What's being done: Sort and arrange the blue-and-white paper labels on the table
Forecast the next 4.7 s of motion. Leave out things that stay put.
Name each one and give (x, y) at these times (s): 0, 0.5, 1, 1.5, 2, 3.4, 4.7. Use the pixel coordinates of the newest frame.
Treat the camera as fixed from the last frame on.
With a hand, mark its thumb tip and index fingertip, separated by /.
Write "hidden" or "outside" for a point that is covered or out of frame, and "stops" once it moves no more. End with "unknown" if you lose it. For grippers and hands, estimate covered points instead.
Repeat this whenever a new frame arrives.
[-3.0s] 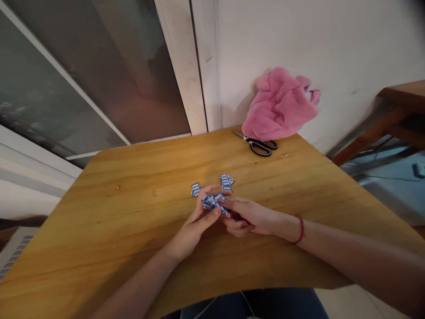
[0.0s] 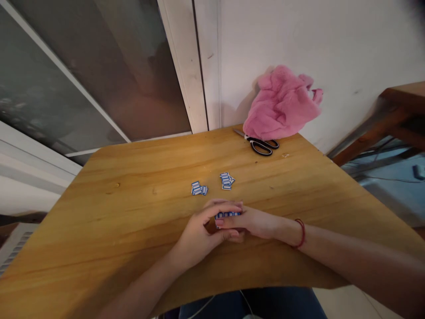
large stack of blue-and-white labels: (228, 215) (226, 216) (226, 217) (219, 218) (226, 201) (222, 204) (224, 208)
left hand: (238, 232)/(242, 213) (239, 234)/(243, 211) (235, 228)/(238, 205) (233, 227)/(236, 210) (221, 204)/(225, 192) (216, 196)/(217, 203) (219, 199)/(216, 222)

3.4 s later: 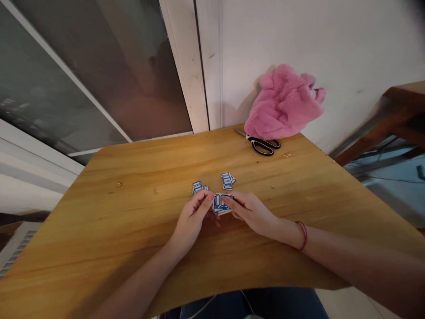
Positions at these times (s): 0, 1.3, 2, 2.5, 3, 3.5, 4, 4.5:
large stack of blue-and-white labels: (222, 204) (224, 208) (226, 204) (225, 206) (225, 205) (226, 205) (237, 190) (239, 183)
bunch of two-by-two blue-and-white label sheets: hidden hidden hidden hidden hidden hidden (213, 197) (226, 215)
left hand: (216, 196)/(218, 203) (219, 199)/(216, 222) (227, 205)/(221, 217) (217, 196)/(217, 207) (221, 199)/(218, 205) (226, 202)/(223, 209) (213, 196)/(214, 197) (216, 208)/(219, 214)
right hand: (223, 199)/(229, 211) (223, 198)/(223, 206) (228, 191)/(229, 201) (226, 192)/(226, 200) (226, 193)/(225, 198) (228, 192)/(225, 196) (238, 179)/(237, 184) (241, 173)/(240, 181)

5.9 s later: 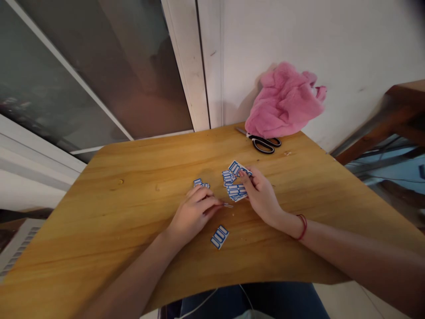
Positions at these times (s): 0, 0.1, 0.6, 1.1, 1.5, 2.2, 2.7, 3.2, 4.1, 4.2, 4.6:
large stack of blue-and-white labels: (238, 182) (237, 181) (237, 182) (238, 182) (236, 185) (231, 200) (230, 215) (231, 200) (233, 196) stops
bunch of two-by-two blue-and-white label sheets: (226, 205) (222, 199) (183, 177) stops
strip of four blue-and-white labels: (220, 237) (220, 237) (220, 237) (220, 237) (217, 235) (209, 206) (216, 199) hidden hidden hidden hidden
left hand: (219, 205)/(221, 204) (215, 200)/(218, 199) (183, 174)/(185, 173) (192, 180)/(189, 176) (220, 240)/(225, 237) (213, 198)/(207, 199) (213, 194)/(202, 207) (232, 210)/(226, 208) (190, 178)/(195, 174) (180, 174)/(187, 171) (176, 170)/(180, 168)
right hand: (241, 172)/(239, 179) (241, 172)/(240, 179) (241, 172)/(241, 180) (241, 171)/(240, 180) (238, 173)/(238, 181) (225, 188)/(228, 196) (218, 199)/(221, 206) (228, 187)/(230, 194) (232, 181)/(232, 188) stops

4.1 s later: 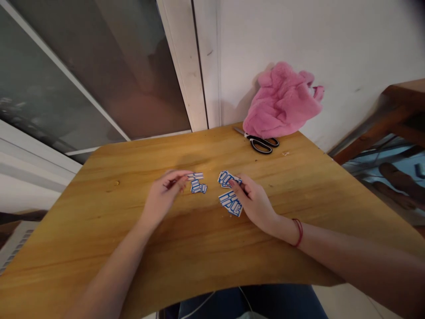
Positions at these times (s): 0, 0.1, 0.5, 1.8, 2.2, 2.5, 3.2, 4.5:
left hand: (188, 179)/(193, 174) (178, 175)/(185, 172) (174, 171)/(178, 168) (169, 176)/(163, 168) (172, 175)/(174, 169) (169, 175)/(169, 173) (169, 180)/(166, 179) (225, 201)/(219, 202)

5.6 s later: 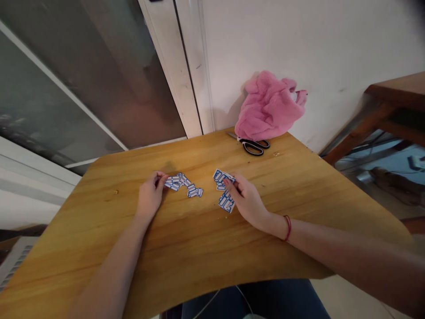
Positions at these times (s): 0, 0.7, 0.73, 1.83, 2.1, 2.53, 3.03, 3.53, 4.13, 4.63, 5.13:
large stack of blue-and-white labels: (226, 192) (225, 192) (225, 192) (247, 162) (245, 165) stops
bunch of two-by-two blue-and-white label sheets: (177, 182) (177, 182) (177, 182) (168, 189) (164, 189) (162, 189) (157, 178) (217, 209) (214, 211) (216, 206) (216, 207)
left hand: (167, 176)/(167, 179) (169, 176)/(170, 179) (168, 176)/(169, 179) (170, 191)/(171, 186) (166, 191)/(166, 187) (166, 192)/(163, 188) (164, 180)/(162, 180) (216, 212)/(216, 216) (216, 217)/(215, 213) (208, 207)/(219, 205) (211, 210)/(215, 208)
right hand: (225, 182)/(223, 185) (225, 181)/(225, 185) (225, 181)/(225, 186) (247, 154)/(248, 157) (245, 157)/(249, 160) (243, 157)/(250, 159) (247, 156)/(250, 153) (235, 172)/(233, 169) (218, 212)/(219, 210) (221, 206)/(218, 200) (221, 207)/(221, 205)

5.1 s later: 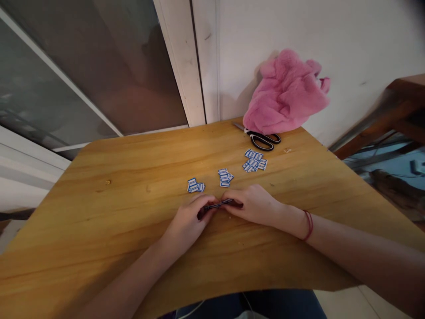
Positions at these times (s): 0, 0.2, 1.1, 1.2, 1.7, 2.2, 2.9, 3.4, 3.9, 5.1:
small pile of short blue-and-white labels: (195, 186) (195, 186) (195, 186) (195, 186) (195, 186) (195, 186) (197, 194) (213, 196) (215, 198) (216, 200)
bunch of two-by-two blue-and-white label sheets: (218, 205) (218, 205) (217, 209) (217, 209) (218, 209) (220, 213) stops
left hand: (214, 208)/(218, 206) (213, 209)/(218, 206) (215, 212)/(217, 213) (215, 212)/(218, 213) (214, 210)/(215, 213) (195, 189)/(194, 179) (192, 193)/(192, 188) (209, 201)/(215, 197) (207, 198)/(208, 198) (212, 203)/(212, 202)
right hand: (224, 204)/(224, 202) (225, 206)/(224, 202) (224, 210)/(223, 206) (224, 210)/(223, 207) (226, 209)/(225, 207) (228, 190)/(227, 188) (226, 192)/(224, 190) (220, 200)/(219, 198) stops

